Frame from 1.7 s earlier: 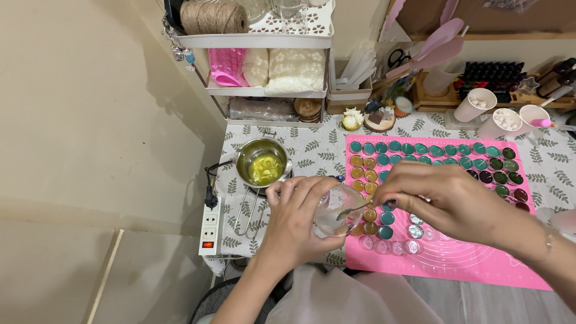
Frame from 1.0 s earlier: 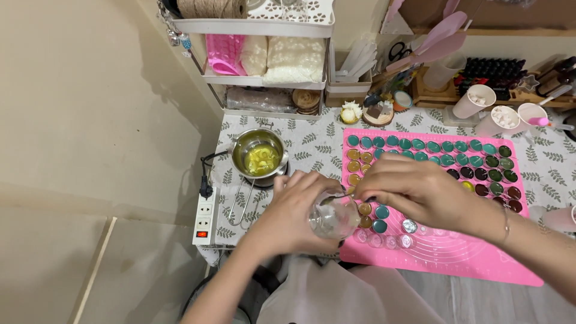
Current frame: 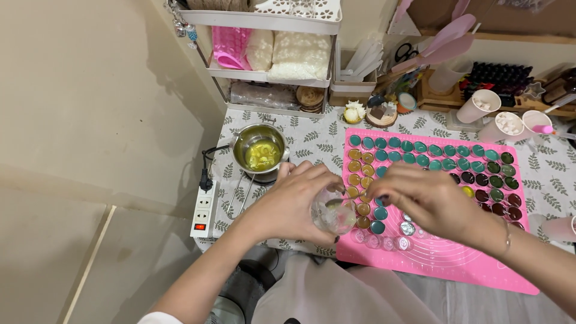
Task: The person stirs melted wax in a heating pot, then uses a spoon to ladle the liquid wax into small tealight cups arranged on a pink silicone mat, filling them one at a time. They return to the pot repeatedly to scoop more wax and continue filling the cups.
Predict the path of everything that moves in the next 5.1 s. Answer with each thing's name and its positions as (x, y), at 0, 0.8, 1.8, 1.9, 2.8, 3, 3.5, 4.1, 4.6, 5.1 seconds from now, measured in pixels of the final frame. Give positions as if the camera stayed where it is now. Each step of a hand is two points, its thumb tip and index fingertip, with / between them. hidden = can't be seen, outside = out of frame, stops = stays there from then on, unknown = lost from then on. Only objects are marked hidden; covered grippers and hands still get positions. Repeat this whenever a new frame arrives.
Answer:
clear plastic cup: (334, 212) (305, 208) (307, 207) (309, 206) (306, 203) (301, 214) (306, 211) stops
metal spoon: (351, 198) (419, 160) (370, 185) (370, 184) (386, 173) (375, 179) (360, 182) (318, 205) stops
left hand: (330, 244)/(339, 187) (313, 229)/(295, 181) (320, 229)/(305, 180) (320, 228)/(305, 178) (319, 220)/(299, 181) (311, 228)/(290, 197) (313, 227)/(297, 196) (285, 231)/(266, 207) (295, 233)/(291, 223) (294, 233)/(291, 222)
right hand: (384, 192)/(376, 188) (473, 174)/(458, 174) (430, 183)/(409, 188) (429, 182)/(408, 188) (442, 178)/(426, 180) (429, 182)/(413, 184) (403, 186)/(389, 186) (330, 206)/(327, 203) (323, 217)/(319, 209) (327, 212)/(323, 207)

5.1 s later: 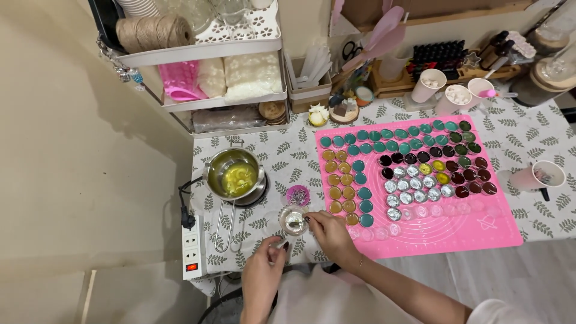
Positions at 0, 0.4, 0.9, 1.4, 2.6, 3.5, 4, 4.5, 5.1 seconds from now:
metal spoon: (302, 221) (303, 220) (299, 221) (299, 219) (305, 215) (321, 205) (320, 203) (253, 172) (233, 167)
left hand: (283, 251)/(278, 240) (272, 247)/(266, 233) (242, 244)/(241, 236) (238, 245)/(237, 244) (241, 240)/(207, 228) (244, 225)/(225, 219) (246, 229)/(241, 224) (238, 223)/(238, 227) (240, 225)/(239, 228)
right hand: (311, 221)/(306, 216) (311, 222)/(307, 218) (307, 225)/(302, 221) (308, 224)/(302, 217) (317, 213)/(312, 208) (347, 199)/(337, 198) (351, 195)/(341, 195) (270, 173)/(264, 167) (246, 172)/(239, 166)

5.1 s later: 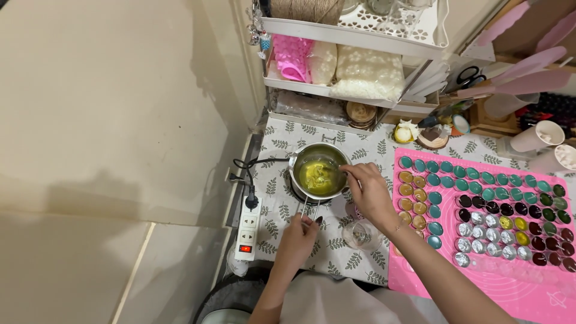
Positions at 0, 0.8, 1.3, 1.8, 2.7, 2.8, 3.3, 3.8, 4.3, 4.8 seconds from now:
metal spoon: (337, 167) (331, 172) (325, 175) (333, 162) (333, 171) (327, 165) (333, 172) (328, 174) (322, 176) (331, 169)
right hand: (349, 177)/(343, 167) (339, 174)/(333, 168) (338, 175)/(331, 169) (342, 170)/(336, 164) (339, 174)/(335, 168) stops

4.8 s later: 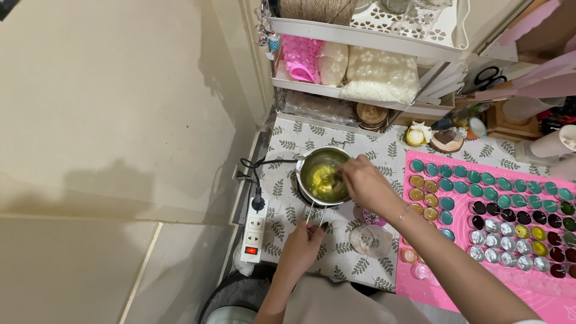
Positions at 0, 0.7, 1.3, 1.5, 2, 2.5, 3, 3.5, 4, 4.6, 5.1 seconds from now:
metal spoon: (336, 171) (333, 180) (326, 177) (334, 182) (329, 170) (324, 180) (334, 181) (336, 174) (330, 178) (350, 173) (339, 180)
right hand: (341, 176)/(337, 172) (340, 183)/(335, 178) (334, 183)/(326, 175) (344, 189)/(336, 180) (339, 178)/(333, 171) (335, 183)/(327, 177) (342, 186)/(335, 180) (342, 181)/(335, 174) (341, 185)/(333, 175) (365, 178)/(358, 172) (351, 183)/(345, 177)

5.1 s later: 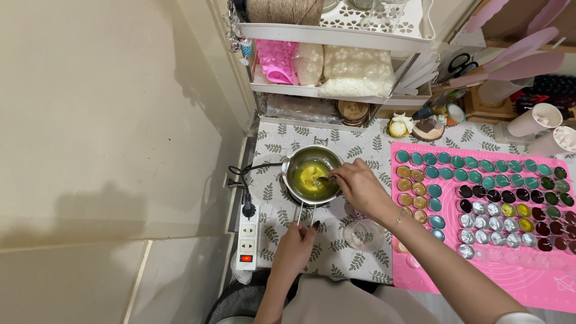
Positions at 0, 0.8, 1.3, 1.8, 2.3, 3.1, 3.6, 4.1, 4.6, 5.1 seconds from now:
metal spoon: (328, 178) (326, 177) (326, 184) (319, 179) (315, 179) (329, 198) (334, 199) (329, 194) (381, 183) (389, 204)
right hand: (339, 180)/(333, 174) (336, 181)/(332, 175) (336, 186)/(330, 180) (330, 180)/(326, 175) (324, 182)/(316, 175) (348, 200)/(337, 196) (354, 202)/(343, 198) (356, 193)/(343, 192) (412, 188)/(399, 185) (405, 216)/(397, 207)

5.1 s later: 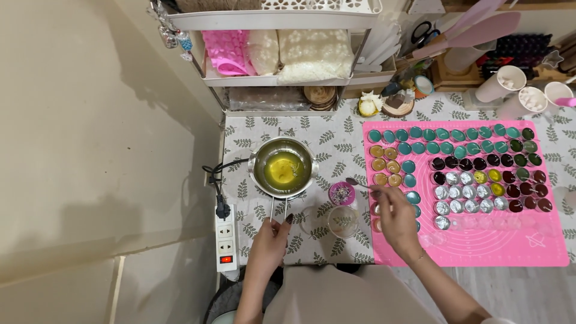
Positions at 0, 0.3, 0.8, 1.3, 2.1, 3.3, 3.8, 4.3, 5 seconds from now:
metal spoon: (364, 186) (329, 155) (297, 160) (301, 162) (300, 176) (301, 187) (304, 185) (299, 178) (356, 169)
right hand: (381, 196)/(373, 188) (359, 156)/(348, 150) (315, 165)/(305, 159) (317, 167)/(307, 163) (319, 176)/(309, 171) (318, 183)/(308, 181) (322, 176)/(312, 178) (320, 166)/(310, 170) (388, 167)/(375, 168)

